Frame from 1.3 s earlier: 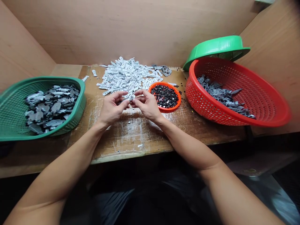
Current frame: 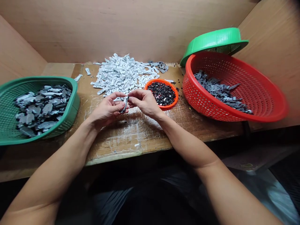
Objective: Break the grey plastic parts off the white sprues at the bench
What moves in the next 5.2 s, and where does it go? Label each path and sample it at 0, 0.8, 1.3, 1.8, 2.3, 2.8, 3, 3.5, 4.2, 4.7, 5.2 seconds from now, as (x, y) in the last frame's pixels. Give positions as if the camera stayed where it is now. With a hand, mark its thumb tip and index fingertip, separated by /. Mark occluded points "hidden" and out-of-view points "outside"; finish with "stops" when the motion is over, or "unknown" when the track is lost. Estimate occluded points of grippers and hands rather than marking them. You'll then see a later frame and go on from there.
left hand: (130, 106)/(125, 98) (130, 107)/(124, 98) (128, 107)/(124, 97) (127, 107)/(123, 98) (128, 109)/(124, 100) (127, 110)/(126, 102) (126, 109)/(125, 101) (128, 108)/(124, 98) (128, 108)/(126, 96) (127, 105)/(130, 105) (128, 107)/(131, 108)
right hand: (125, 99)/(128, 99) (129, 99)/(126, 102) (128, 102)/(124, 105) (127, 102)/(125, 105) (126, 101)/(125, 102) (126, 101)/(127, 101) (128, 102)/(127, 103) (128, 102)/(127, 103) (121, 105)/(128, 103) (124, 103)/(130, 105) (123, 103)/(134, 106)

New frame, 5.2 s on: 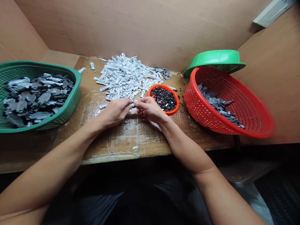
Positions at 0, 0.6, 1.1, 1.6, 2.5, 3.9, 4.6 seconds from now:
left hand: (131, 108)/(133, 108) (131, 108)/(132, 109) (130, 109)/(130, 111) (133, 104)/(130, 105) (134, 103)/(132, 102) (136, 103)/(131, 102) (136, 103)/(131, 103)

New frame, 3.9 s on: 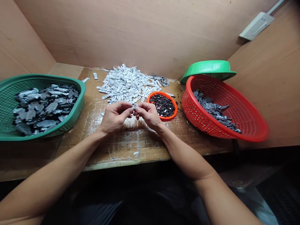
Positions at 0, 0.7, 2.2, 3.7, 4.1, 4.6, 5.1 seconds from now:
small grey and white plastic part: (134, 108) (133, 108) (133, 107) (133, 110) (132, 109) (131, 110) (130, 114)
right hand: (133, 107)/(136, 112) (129, 109)/(134, 112) (132, 108)/(137, 110) (126, 113)/(131, 109) (130, 109)/(133, 108) (129, 108)/(133, 112) (133, 109)/(132, 112)

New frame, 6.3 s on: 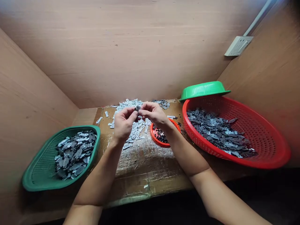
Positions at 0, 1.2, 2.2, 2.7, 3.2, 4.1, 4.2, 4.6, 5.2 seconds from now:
small grey and white plastic part: (138, 109) (142, 116) (144, 119) (149, 119) (144, 119) (140, 113) (140, 114) (138, 112) (137, 110)
left hand: (141, 111)/(138, 111) (146, 117)/(144, 116) (147, 120)/(147, 119) (150, 123)/(150, 124) (153, 123)/(147, 124) (144, 117)/(139, 125) (144, 116)/(140, 123) (142, 113)/(139, 121) (142, 113)/(138, 111)
right hand: (136, 112)/(141, 113) (143, 118)/(146, 119) (145, 120)/(150, 123) (139, 126)/(157, 121) (141, 119)/(152, 124) (138, 113)/(148, 119) (139, 110)/(146, 117) (136, 110)/(144, 114) (138, 110)/(142, 114)

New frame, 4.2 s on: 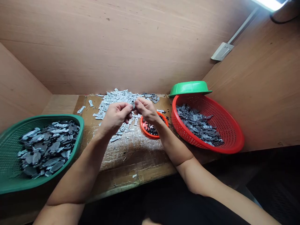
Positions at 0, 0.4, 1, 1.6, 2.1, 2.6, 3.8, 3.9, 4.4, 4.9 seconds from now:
left hand: (137, 108)/(132, 115) (135, 105)/(131, 113) (135, 104)/(131, 102) (138, 105)/(134, 109) (141, 110)/(134, 104) (137, 109)/(132, 111) (132, 108)/(133, 110) (131, 108)/(133, 109) (134, 108)/(131, 109) (134, 109)/(134, 113)
right hand: (134, 100)/(139, 109) (130, 101)/(136, 106) (132, 100)/(135, 106) (133, 99)/(135, 105) (136, 97)/(140, 107) (131, 99)/(137, 111) (135, 106)/(140, 108) (134, 106)/(140, 108) (133, 108)/(141, 109) (128, 106)/(142, 112)

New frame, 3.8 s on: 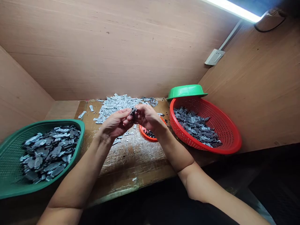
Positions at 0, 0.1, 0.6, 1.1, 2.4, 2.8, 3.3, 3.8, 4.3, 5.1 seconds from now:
left hand: (131, 112)/(131, 114) (130, 112)/(132, 113) (133, 112)/(130, 112) (133, 112)/(132, 116) (160, 175)/(159, 188) (153, 169)/(157, 175) (156, 214)/(164, 220) (161, 207)/(161, 219) (151, 197)/(162, 199) (158, 219)/(161, 223)
right hand: (133, 109)/(139, 112) (133, 110)/(139, 112) (132, 112)/(140, 113) (127, 110)/(140, 115) (141, 124)/(141, 128) (150, 120)/(148, 122) (140, 94)/(135, 70) (130, 100)/(126, 100) (124, 135)/(126, 137) (113, 148)/(104, 144)

